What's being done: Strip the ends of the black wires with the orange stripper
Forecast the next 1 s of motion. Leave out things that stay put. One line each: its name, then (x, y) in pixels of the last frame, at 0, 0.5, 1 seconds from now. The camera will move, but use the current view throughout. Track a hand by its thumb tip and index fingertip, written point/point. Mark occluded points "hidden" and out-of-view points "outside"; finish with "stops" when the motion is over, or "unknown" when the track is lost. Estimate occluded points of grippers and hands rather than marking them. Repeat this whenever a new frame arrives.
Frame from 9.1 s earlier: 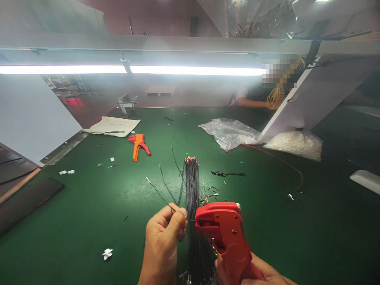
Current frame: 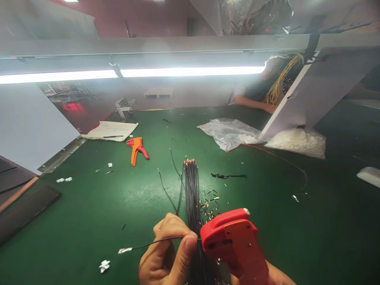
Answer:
black wire with metal terminal: (162, 240) (167, 227) (172, 217)

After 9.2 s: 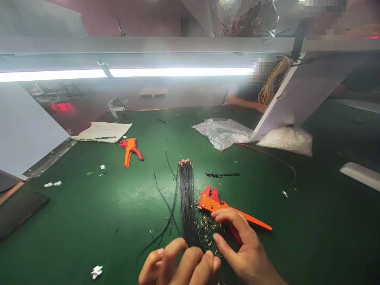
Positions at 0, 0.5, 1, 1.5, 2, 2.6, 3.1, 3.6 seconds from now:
orange and red wire stripper: (223, 210) (223, 210) (223, 212) (224, 210) (216, 207) (209, 224) (209, 233) (209, 236)
black wire with metal terminal: hidden (179, 257) (182, 261) (173, 238) (142, 248) hidden hidden hidden
right hand: (221, 233)/(215, 225) (218, 245)/(212, 249) (224, 228)/(229, 205) (234, 231)/(232, 211) (247, 253)/(210, 225) (231, 269)/(200, 245) (235, 267)/(203, 269) (224, 266)/outside

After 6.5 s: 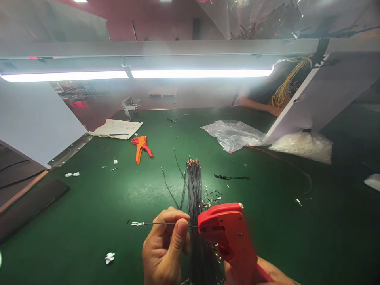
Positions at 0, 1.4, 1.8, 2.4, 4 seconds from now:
black wire with metal terminal: (164, 223) (176, 215) stops
left hand: (185, 222)/(188, 223) (184, 208)/(187, 232) (187, 209)/(186, 228) (188, 209)/(184, 231) (195, 213)/(184, 234)

